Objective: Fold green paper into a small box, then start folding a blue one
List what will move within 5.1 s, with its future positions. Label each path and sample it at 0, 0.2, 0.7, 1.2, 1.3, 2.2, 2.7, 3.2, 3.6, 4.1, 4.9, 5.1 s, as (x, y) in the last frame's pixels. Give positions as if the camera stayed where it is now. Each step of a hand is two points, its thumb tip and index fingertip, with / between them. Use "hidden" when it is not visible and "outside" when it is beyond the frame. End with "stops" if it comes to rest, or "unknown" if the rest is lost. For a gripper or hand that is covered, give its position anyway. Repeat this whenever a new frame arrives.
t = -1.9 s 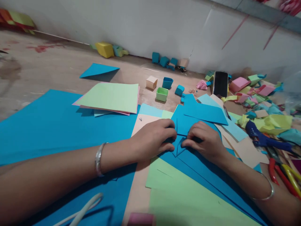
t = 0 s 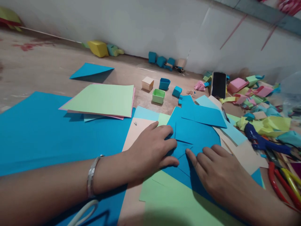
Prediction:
small folded blue paper: (181, 148) (182, 148) (182, 147) (182, 147) (182, 146) (182, 147) (181, 146) (183, 150) (177, 146) (178, 144) (179, 139) (178, 142)
left hand: (180, 166)/(172, 149) (181, 168)/(178, 147) (181, 167)/(182, 148) (177, 169)/(183, 147) (176, 170)/(183, 146) (174, 174)/(183, 146) (176, 169)/(182, 150) (173, 160)/(180, 147) (174, 160)/(171, 151) (177, 166)/(171, 152) (176, 153)/(171, 151) (173, 151)/(173, 146)
right hand: (199, 165)/(186, 152) (199, 167)/(186, 151) (204, 163)/(189, 148) (200, 164)/(187, 148) (198, 166)/(185, 150) (188, 179)/(174, 167) unknown

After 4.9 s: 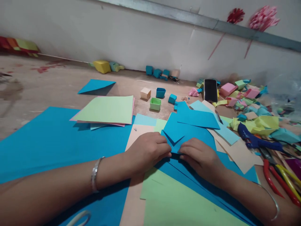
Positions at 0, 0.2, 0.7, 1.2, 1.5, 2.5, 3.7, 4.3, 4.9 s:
left hand: (172, 154)/(169, 153) (170, 152)/(170, 148) (169, 146)/(167, 147) (170, 143)/(169, 137) (170, 143)/(168, 137) (167, 147)/(166, 142) (175, 145)/(173, 143) (173, 143)/(175, 140) (174, 145)/(171, 135)
right hand: (182, 157)/(179, 155) (183, 151)/(181, 151) (183, 146)/(183, 149) (182, 145)/(184, 147) (181, 145)/(184, 146) (182, 145)/(183, 144) (184, 145)/(183, 138) (187, 148)/(181, 143) (193, 146)/(184, 148)

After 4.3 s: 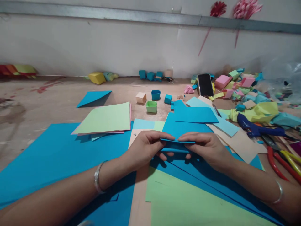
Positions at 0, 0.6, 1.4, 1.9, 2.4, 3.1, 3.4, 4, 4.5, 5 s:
small folded blue paper: (176, 146) (173, 143) (195, 146) (195, 155) (198, 148) (189, 142) (190, 143) (194, 140) (196, 142) (196, 142)
left hand: (171, 143)/(174, 140) (172, 145)/(169, 136) (196, 152)/(203, 144) (195, 158)/(200, 156) (204, 160)/(202, 137) (191, 144)/(196, 136) (191, 144)/(196, 136) (191, 142)/(197, 137) (193, 145)/(198, 141) (194, 146)/(199, 142)
right hand: (186, 146)/(179, 142) (192, 143)/(183, 147) (187, 147)/(180, 144) (188, 160)/(181, 160) (189, 156)/(186, 154) (189, 150)/(185, 155) (189, 150)/(185, 155) (198, 146)/(195, 138) (199, 145)/(201, 144) (199, 146)/(202, 144)

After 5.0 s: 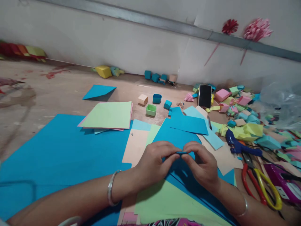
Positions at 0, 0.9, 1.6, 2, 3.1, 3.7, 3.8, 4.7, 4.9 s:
small folded blue paper: (182, 153) (181, 157) (176, 163) (179, 149) (184, 145) (181, 146) (182, 148) (177, 152) (178, 151)
left hand: (179, 156)/(184, 154) (181, 158)/(184, 159) (177, 153)/(178, 153) (179, 153)/(177, 146) (173, 157)/(178, 143) (174, 155)/(176, 156) (175, 155)/(177, 156) (180, 157)/(180, 150) (180, 158)/(178, 153)
right hand: (184, 156)/(186, 155) (186, 160)/(185, 160) (185, 153)/(186, 156) (191, 154)/(188, 153) (180, 148)/(184, 162) (180, 153)/(182, 157) (182, 153)/(182, 158) (182, 156)/(180, 161) (184, 155)/(180, 159)

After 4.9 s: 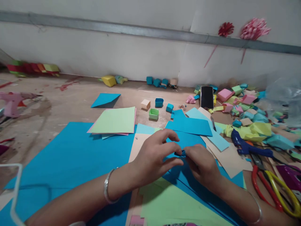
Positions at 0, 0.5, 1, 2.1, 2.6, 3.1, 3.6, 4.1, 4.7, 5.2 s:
small folded blue paper: (181, 153) (181, 157) (178, 159) (176, 156) (177, 156) (183, 157) (184, 157) (183, 159) (182, 154) (181, 155)
left hand: (183, 160)/(181, 154) (181, 158)/(180, 158) (181, 163)/(181, 163) (182, 166)/(181, 156) (183, 165)/(179, 159) (180, 161)/(177, 161) (178, 159)/(176, 160) (171, 155)/(172, 165) (174, 156)/(173, 146) (174, 155)/(170, 150)

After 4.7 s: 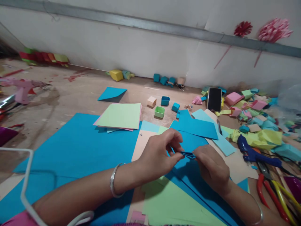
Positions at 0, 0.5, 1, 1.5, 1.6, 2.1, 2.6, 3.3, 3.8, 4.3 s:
small folded blue paper: (188, 154) (187, 155) (186, 159) (183, 160) (182, 159) (179, 152) stops
left hand: (180, 156)/(181, 146) (180, 155)/(176, 150) (186, 160)/(186, 159) (182, 161)/(183, 162) (180, 157)/(181, 159) (172, 149)/(176, 149) (176, 152)/(178, 156) (171, 168)/(168, 169) (166, 172)/(164, 170) (189, 196)/(182, 156)
right hand: (197, 159)/(191, 158) (195, 160)/(191, 159) (190, 162)/(189, 166) (184, 162)/(184, 166) (185, 158)/(185, 163) (187, 150)/(186, 153) (187, 149)/(186, 152) (195, 161)/(186, 159) unknown

